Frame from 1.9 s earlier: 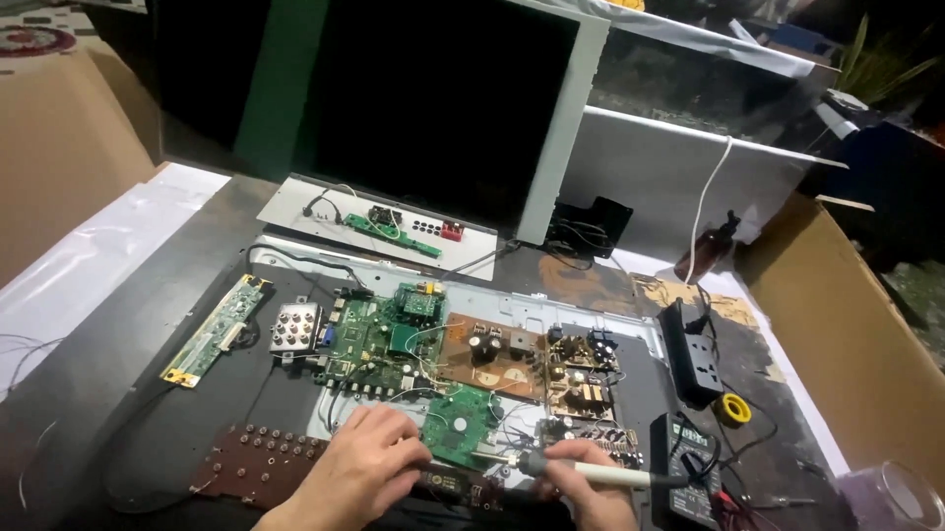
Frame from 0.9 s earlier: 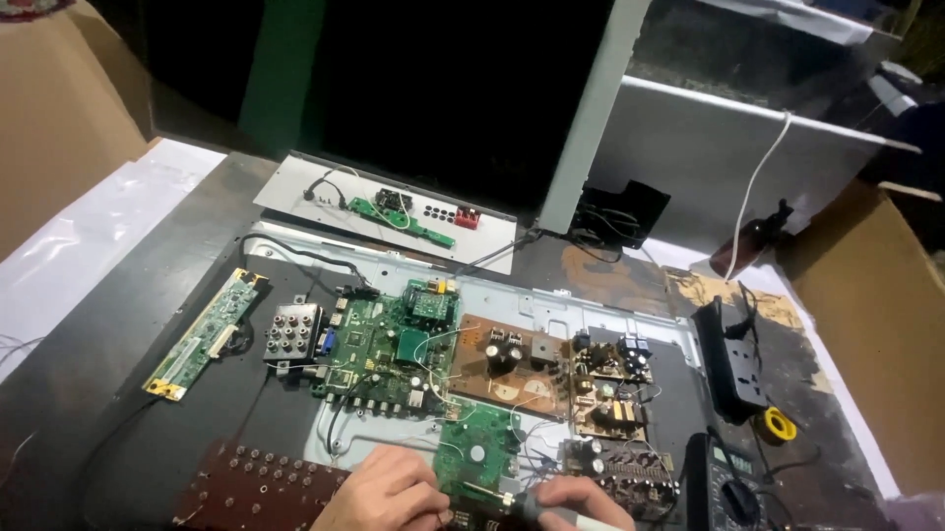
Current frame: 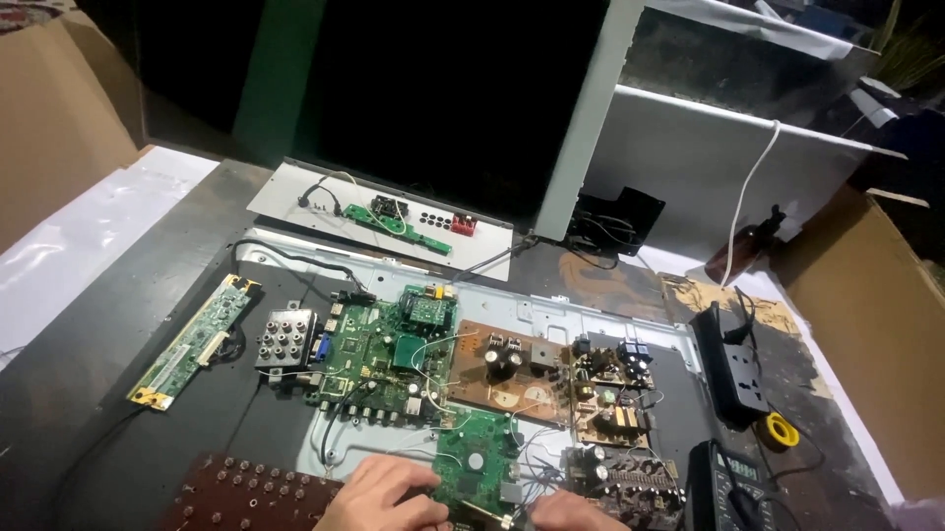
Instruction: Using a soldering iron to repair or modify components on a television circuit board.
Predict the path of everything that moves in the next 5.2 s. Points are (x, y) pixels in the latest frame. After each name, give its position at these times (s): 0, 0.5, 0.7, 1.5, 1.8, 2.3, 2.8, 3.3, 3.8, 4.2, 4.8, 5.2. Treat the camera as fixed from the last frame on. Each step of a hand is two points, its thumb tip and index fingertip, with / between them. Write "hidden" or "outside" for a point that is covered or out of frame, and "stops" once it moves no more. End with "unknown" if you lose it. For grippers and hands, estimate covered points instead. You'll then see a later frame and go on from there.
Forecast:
white and grey soldering iron: (523, 525) (531, 525) outside outside (581, 528) (583, 514) stops
right hand: (547, 528)/(554, 528) (534, 521)/(552, 524) outside outside/(554, 514) (551, 527)/(567, 511) (583, 503)/(571, 501) (582, 499)/(566, 497) stops

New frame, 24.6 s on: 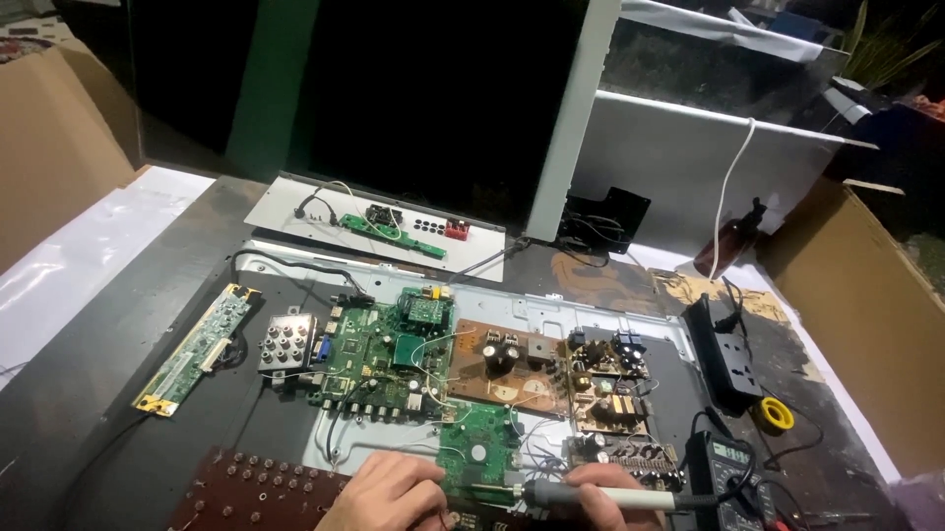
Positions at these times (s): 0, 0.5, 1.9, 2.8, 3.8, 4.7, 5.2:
right hand: (586, 485)/(572, 482) (582, 486)/(568, 481) (586, 487)/(572, 483) (581, 487)/(568, 480) (574, 490)/(563, 485) stops

